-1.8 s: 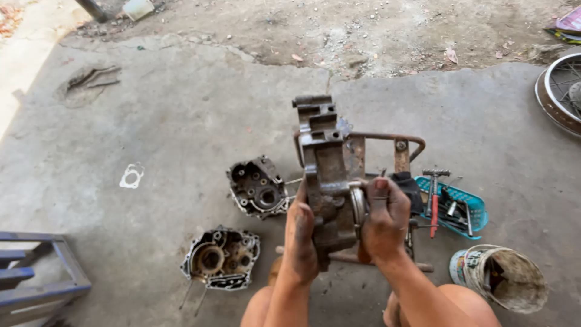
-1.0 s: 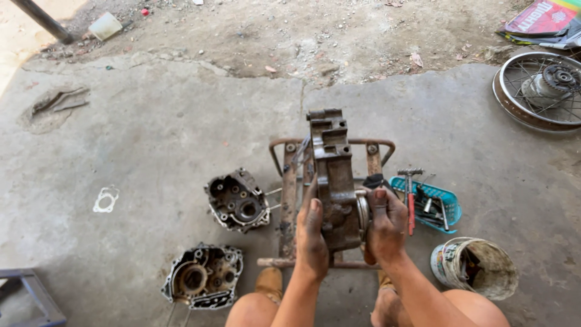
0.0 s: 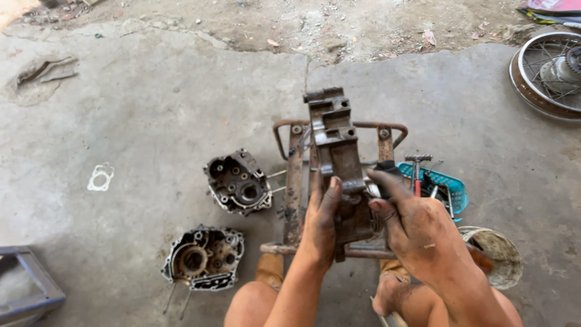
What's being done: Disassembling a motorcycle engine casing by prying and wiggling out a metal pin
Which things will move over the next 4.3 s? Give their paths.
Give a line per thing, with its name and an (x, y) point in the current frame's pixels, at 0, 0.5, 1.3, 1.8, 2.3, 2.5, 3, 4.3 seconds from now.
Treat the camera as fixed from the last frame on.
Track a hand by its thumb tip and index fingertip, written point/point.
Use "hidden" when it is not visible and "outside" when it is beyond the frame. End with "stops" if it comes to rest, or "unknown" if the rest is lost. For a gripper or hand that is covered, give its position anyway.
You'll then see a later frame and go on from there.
dark metal engine crankcase half: (340, 168) (346, 167) (349, 164) (337, 160) (339, 159) (345, 162) (353, 164) (356, 164)
orange and gray handled screwdriver: (474, 258) (410, 221) (402, 189) (404, 211) (433, 222) (470, 216) (492, 174) (485, 201)
left hand: (335, 184)/(332, 160) (345, 190)/(333, 159) (352, 189)/(348, 163) (336, 183)/(346, 172) (341, 186)/(350, 180) (342, 186)/(352, 176) (348, 188)/(354, 171) (346, 186)/(352, 161)
right hand: (382, 210)/(372, 173) (466, 174)/(466, 162) (418, 180)/(415, 158) (399, 193)/(371, 155) (394, 202)/(364, 180) (465, 181)/(412, 215) (497, 161)/(445, 191) (491, 175)/(449, 208)

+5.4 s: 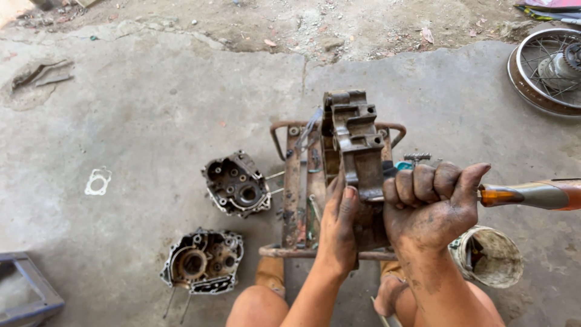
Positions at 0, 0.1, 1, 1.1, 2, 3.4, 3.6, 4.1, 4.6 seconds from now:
orange and gray handled screwdriver: (488, 195) (487, 195) (488, 211) (490, 198) (490, 189) (470, 207) (482, 202) (480, 201) (488, 214)
left hand: (351, 192)/(354, 165) (351, 190)/(355, 163) (352, 189)/(352, 160) (351, 192)/(352, 164) (358, 193)/(357, 160) (342, 176)/(346, 149) (350, 177)/(348, 152) (341, 175)/(343, 147) (348, 177)/(343, 152)
right hand: (492, 167)/(448, 203) (486, 166)/(445, 203) (485, 182)/(442, 215) (483, 169)/(445, 208) (483, 162)/(445, 202) (458, 189)/(424, 223) (473, 174)/(432, 208) (471, 174)/(431, 208) (495, 188)/(443, 210)

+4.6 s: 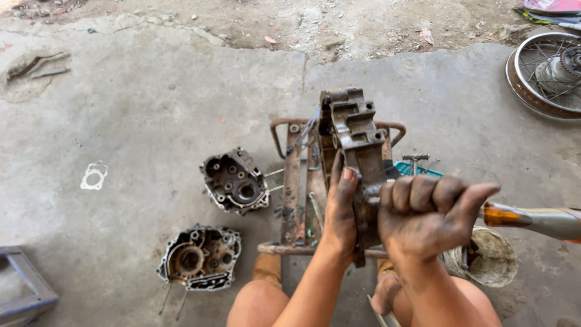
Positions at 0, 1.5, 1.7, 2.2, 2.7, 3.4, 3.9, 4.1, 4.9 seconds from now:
orange and gray handled screwdriver: (492, 215) (489, 164) (481, 194) (491, 197) (480, 203) (482, 202) (484, 172) (472, 162) (477, 193)
left hand: (350, 177)/(344, 151) (350, 178)/(350, 152) (346, 175)/(352, 149) (347, 175)/(350, 147) (347, 178)/(357, 156) (338, 174)/(350, 153) (348, 177)/(354, 152) (348, 170)/(348, 145) (349, 170)/(348, 143)
right hand: (500, 189)/(446, 211) (483, 141)/(448, 189) (468, 174)/(431, 216) (482, 176)/(440, 212) (466, 180)/(428, 219) (468, 177)/(432, 218) (472, 154)/(437, 192) (461, 155)/(427, 195) (463, 186)/(426, 217)

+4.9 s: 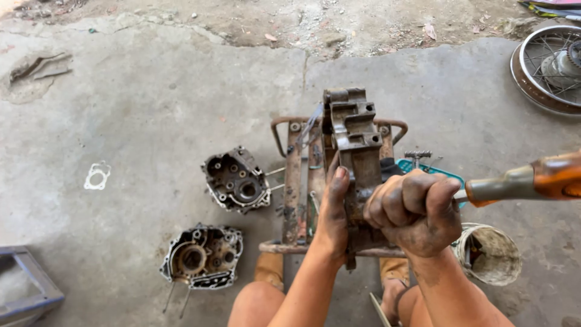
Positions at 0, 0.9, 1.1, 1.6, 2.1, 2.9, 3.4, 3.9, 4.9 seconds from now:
dark metal engine crankcase half: (358, 164) (361, 162) (370, 164) (366, 161) (358, 159) (363, 159) (362, 159) (353, 157) (358, 156)
orange and gray handled screwdriver: (478, 192) (483, 194) (465, 183) (492, 203) (483, 219) (478, 214) (476, 204) (477, 172) (452, 159)
left hand: (348, 168)/(348, 141) (349, 168)/(343, 145) (352, 169)/(349, 147) (353, 172)/(346, 149) (343, 163)/(341, 140) (353, 161)/(347, 137) (353, 158)/(347, 136) (334, 160)/(353, 156) (345, 170)/(348, 148)
right hand: (463, 184)/(427, 215) (463, 178)/(424, 213) (450, 180)/(420, 219) (477, 176)/(436, 210) (462, 190)/(419, 216) (450, 180)/(414, 214) (451, 180)/(420, 218) (471, 155)/(432, 195) (484, 189)/(397, 154)

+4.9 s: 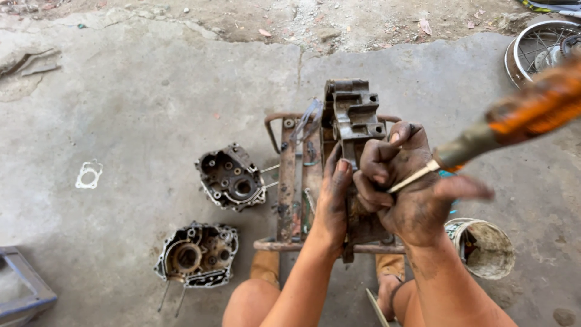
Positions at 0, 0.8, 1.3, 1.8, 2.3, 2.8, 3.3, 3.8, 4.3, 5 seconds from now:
dark metal engine crankcase half: (355, 153) (358, 155) (357, 153) (350, 150) (353, 152) (353, 155) (358, 154) (358, 153) (365, 166) (355, 157)
orange and gray handled screwdriver: (451, 156) (420, 118) (405, 110) (398, 133) (400, 143) (391, 145) (404, 132) (413, 122) (440, 129) (433, 134)
left hand: (342, 167)/(345, 145) (348, 172)/(347, 148) (351, 173)/(346, 150) (337, 168)/(338, 147) (343, 172)/(342, 150) (351, 163)/(340, 143) (355, 164)/(343, 145) (359, 165)/(348, 145) (356, 166)/(344, 144) (350, 162)/(338, 141)
right hand: (485, 187)/(395, 152) (415, 144)/(390, 138) (397, 141)/(378, 129) (383, 162)/(368, 151) (382, 170)/(372, 160) (378, 165)/(362, 164) (390, 152)/(372, 150) (391, 146)/(381, 133) (435, 152)/(400, 154) (439, 151)/(402, 183)

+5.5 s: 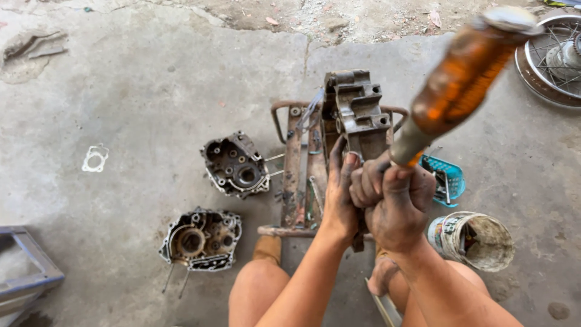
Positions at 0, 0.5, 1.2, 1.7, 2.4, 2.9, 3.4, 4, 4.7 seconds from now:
dark metal engine crankcase half: (363, 147) (366, 150) (365, 149) (362, 148) (349, 149) (355, 150) (355, 149) (357, 150) (350, 147)
orange and gray handled screwdriver: (407, 151) (437, 129) (466, 163) (445, 177) (432, 137) (445, 119) (424, 130) (425, 123) (451, 137)
left hand: (353, 151)/(343, 132) (360, 152)/(348, 133) (355, 145)/(347, 130) (353, 144)/(343, 130) (335, 150)/(346, 137) (365, 165)/(338, 136) (366, 163)/(339, 133) (361, 165)/(346, 133) (358, 164)/(337, 135)
right hand: (404, 160)/(382, 193) (445, 150)/(409, 182) (462, 178)/(424, 199) (443, 190)/(406, 210) (423, 157)/(411, 129) (443, 137)/(444, 99) (411, 149)/(436, 114) (419, 146)/(419, 106) (437, 156)/(446, 119)

